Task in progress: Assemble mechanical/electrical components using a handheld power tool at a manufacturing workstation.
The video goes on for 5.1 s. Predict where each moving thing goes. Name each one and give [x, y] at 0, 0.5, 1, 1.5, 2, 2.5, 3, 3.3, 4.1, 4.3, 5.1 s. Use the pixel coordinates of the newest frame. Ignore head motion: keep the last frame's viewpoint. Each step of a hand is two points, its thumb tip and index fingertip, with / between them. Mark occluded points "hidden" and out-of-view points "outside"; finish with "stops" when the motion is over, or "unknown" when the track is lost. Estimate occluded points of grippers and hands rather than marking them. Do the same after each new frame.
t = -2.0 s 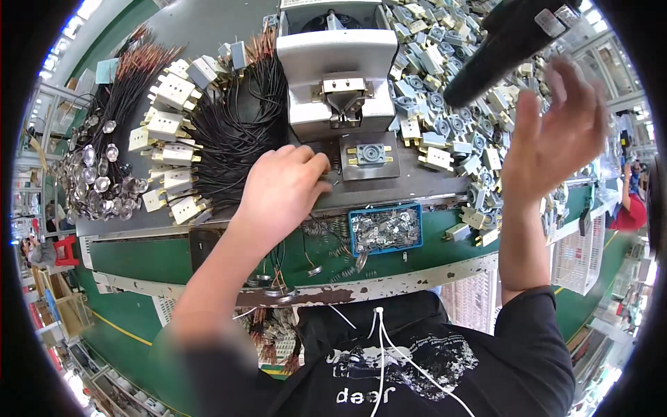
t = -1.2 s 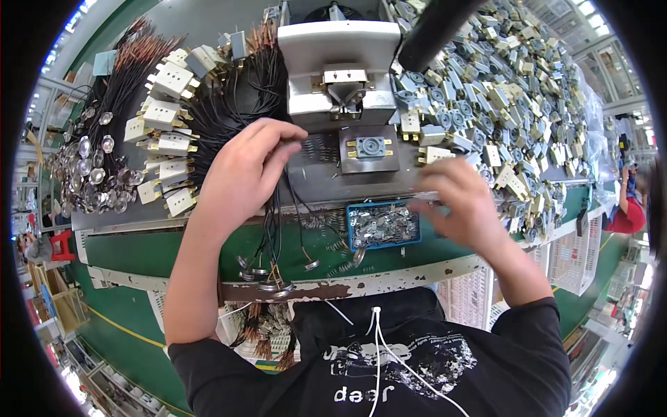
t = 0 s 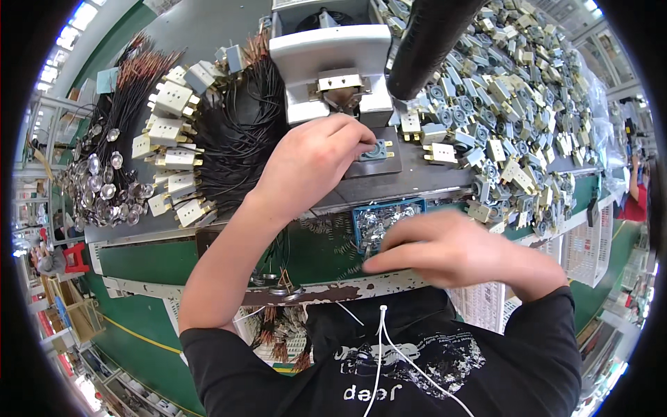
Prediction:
black electric screwdriver: [429, 40] [429, 40] [429, 40] [429, 40] [429, 40] [429, 40] [429, 40] [429, 40] [490, 45] [485, 28] [464, 7]
round metal disc with black wire: hidden hidden hidden [418, 160] [421, 144] [403, 175] [390, 190] [381, 144] [378, 149] [381, 150] [385, 149]
left hand: [368, 150]/[366, 141] [372, 155]/[369, 149] [362, 177]/[366, 161] [355, 182]/[355, 172] [379, 186]/[380, 173] [357, 195]/[360, 179] [368, 205]/[362, 185] [368, 161]/[380, 130] [366, 162]/[374, 139] stops
right hand: [406, 258]/[376, 258] [374, 258]/[348, 233] [405, 220]/[389, 189] [418, 177]/[407, 145] [436, 146]/[418, 121] [400, 189]/[387, 159] [401, 201]/[380, 175] [516, 106]/[514, 51] outside outside outside

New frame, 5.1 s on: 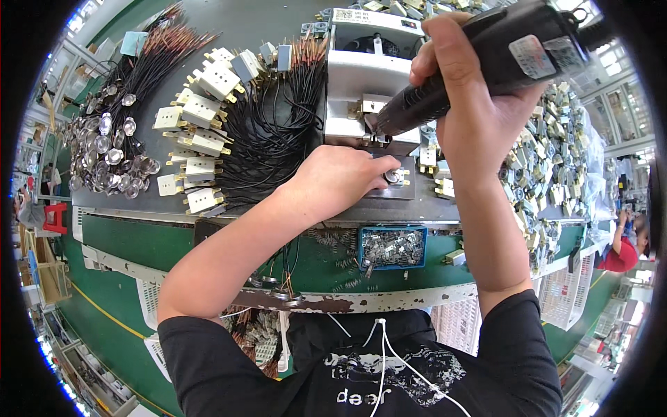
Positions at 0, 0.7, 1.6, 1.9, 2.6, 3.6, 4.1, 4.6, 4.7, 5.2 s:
black electric screwdriver: [490, 60] [469, 60] [502, 112] [492, 103] [494, 118] [518, 100] [497, 76] [483, 69] [485, 68] [535, 137]
left hand: [378, 188]/[386, 166] [376, 186]/[384, 166] [377, 186]/[381, 165] [377, 186]/[387, 167] [375, 186]/[384, 168] [374, 255]/[380, 249] [383, 249]/[394, 241] [378, 251]/[393, 242] [375, 240]/[389, 233] [372, 188]/[373, 181]
right hand: [454, 51]/[459, 32] [420, 50]/[452, 21] [450, 97]/[523, 40] [432, 96]/[432, 98] [422, 110]/[424, 103] [529, 46]/[514, 42] [469, 45]/[493, 24] [413, 43]/[430, 30] [408, 46]/[424, 33] [511, 99]/[490, 78]

